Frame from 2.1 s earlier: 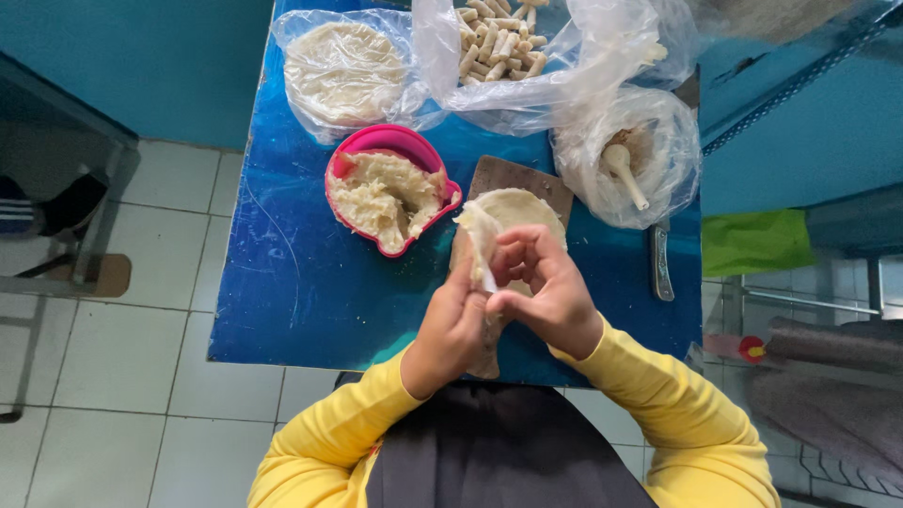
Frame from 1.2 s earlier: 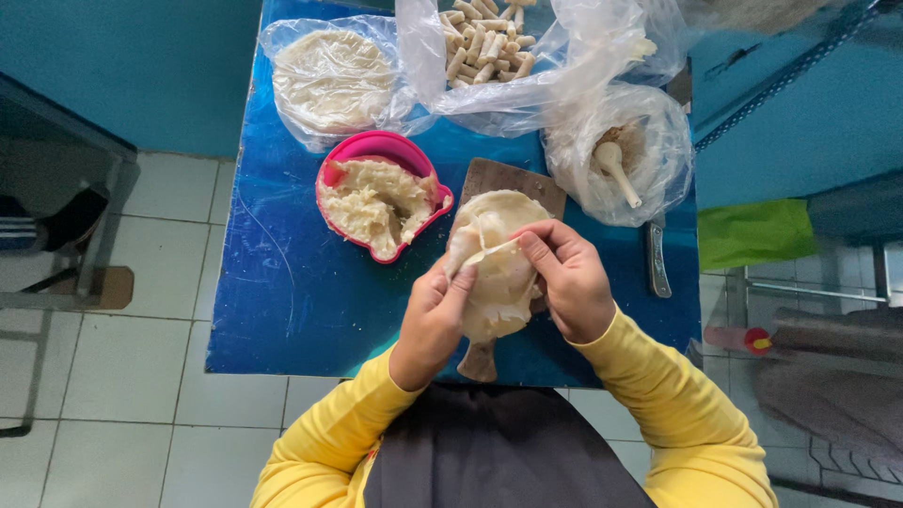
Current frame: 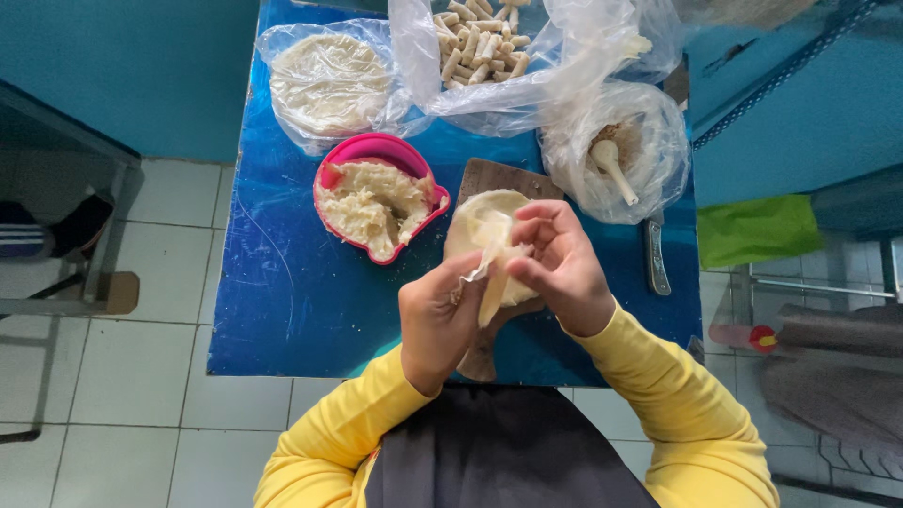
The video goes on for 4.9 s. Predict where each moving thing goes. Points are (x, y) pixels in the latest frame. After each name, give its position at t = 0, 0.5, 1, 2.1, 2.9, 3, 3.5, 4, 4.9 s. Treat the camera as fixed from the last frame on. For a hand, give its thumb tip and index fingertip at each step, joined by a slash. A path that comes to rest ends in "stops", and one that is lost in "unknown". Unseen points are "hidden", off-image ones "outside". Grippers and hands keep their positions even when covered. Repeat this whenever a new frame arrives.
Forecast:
bunch of thin pastry wrappers: (487, 268) (476, 251) (456, 255) (297, 242) (371, 241) (403, 241) (464, 256) (461, 258) (340, 261)
round thin pastry wrapper: hidden hidden (497, 253) (520, 260) (495, 247) (512, 208) stops
round thin pastry wrapper: hidden hidden hidden hidden hidden hidden hidden (508, 256) (508, 284)
left hand: (485, 274)/(483, 255) (452, 251)/(454, 238) (446, 245)/(466, 228) (240, 249)/(266, 211) (319, 237)/(358, 205) (353, 239)/(397, 206) (417, 242)/(467, 217) (469, 275)/(460, 223) (343, 273)/(333, 229)
right hand: (511, 266)/(519, 226) (532, 221)/(531, 222) (505, 247)/(491, 240) (556, 238)/(546, 238) (498, 212)/(508, 180) (492, 230)/(497, 211) (475, 276)/(476, 270) (540, 213)/(521, 217) (527, 224)/(521, 216)

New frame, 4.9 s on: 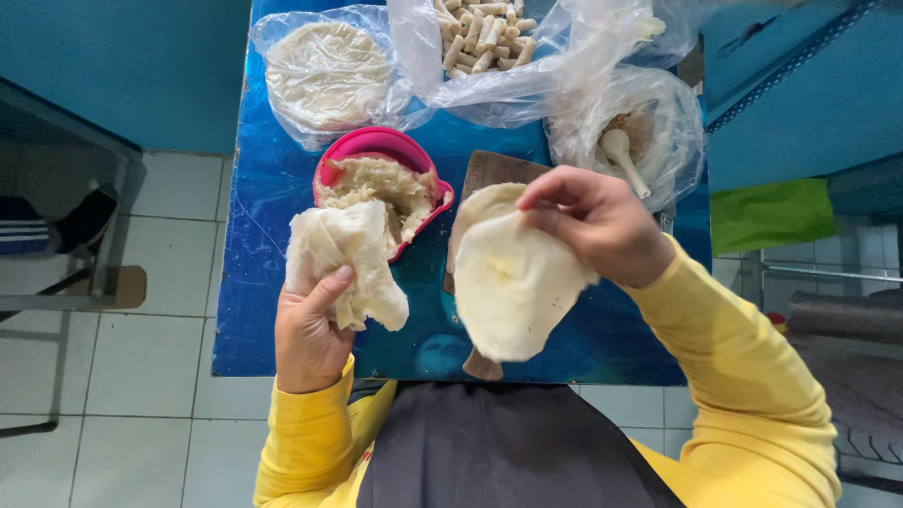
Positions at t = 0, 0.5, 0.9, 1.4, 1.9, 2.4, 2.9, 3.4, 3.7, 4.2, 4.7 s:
bunch of thin pastry wrappers: (343, 258) (369, 261) (447, 243) (455, 248) (464, 249) (466, 248) (487, 252) (480, 252) (491, 253) (498, 252) (487, 263)
round thin pastry wrapper: (515, 282) (502, 245) (518, 215) stops
left hand: (345, 271)/(335, 225) (377, 270)/(365, 219) (422, 255)/(459, 216) (442, 259)/(479, 248) (451, 263)/(485, 236) (417, 244)/(457, 212) (453, 287)/(458, 242) (440, 242)/(449, 240) (493, 263)/(489, 246) (474, 257)/(480, 254) (463, 254)/(483, 234)
right hand: (534, 218)/(528, 209) (516, 205)/(503, 182) (473, 274)/(488, 251) (481, 262)/(480, 248) (505, 238)/(483, 238) (534, 224)/(520, 225) (492, 270)/(494, 233) (516, 244)/(505, 219) (499, 262)/(494, 230) (496, 268)/(496, 236) (538, 238)/(532, 219)

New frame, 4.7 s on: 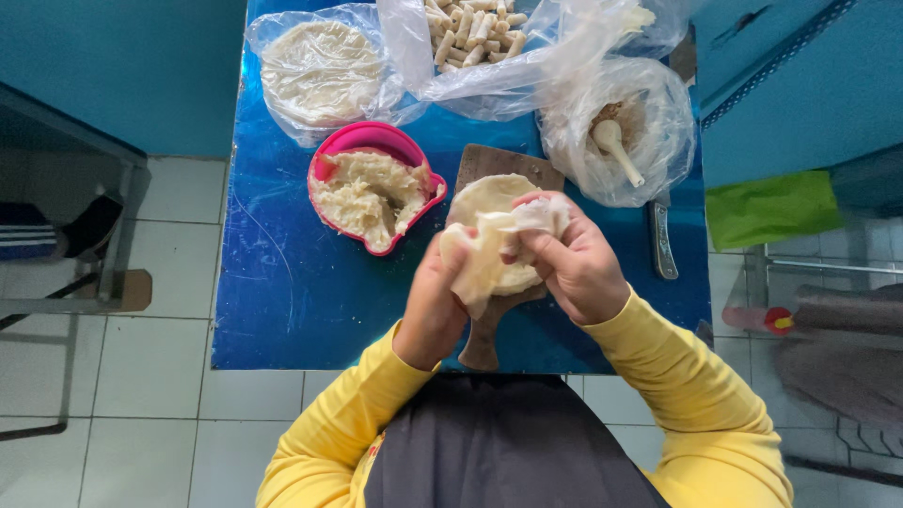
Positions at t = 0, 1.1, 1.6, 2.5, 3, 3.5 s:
bunch of thin pastry wrappers: (483, 257) (424, 238) (457, 242) (470, 253) (474, 254) (493, 265)
torn pastry wrapper scrap: (540, 219) (586, 234) (500, 280) (507, 271) (523, 275) (546, 250)
left hand: (458, 248)/(479, 228) (403, 228)/(421, 200) (437, 244)/(460, 208) (490, 298)/(504, 257) (495, 299)/(499, 245) (476, 270)/(465, 218)
right hand: (533, 231)/(527, 212) (551, 243)/(548, 229) (479, 283)/(479, 262) (516, 271)/(493, 258) (520, 285)/(512, 259) (524, 260)/(528, 255)

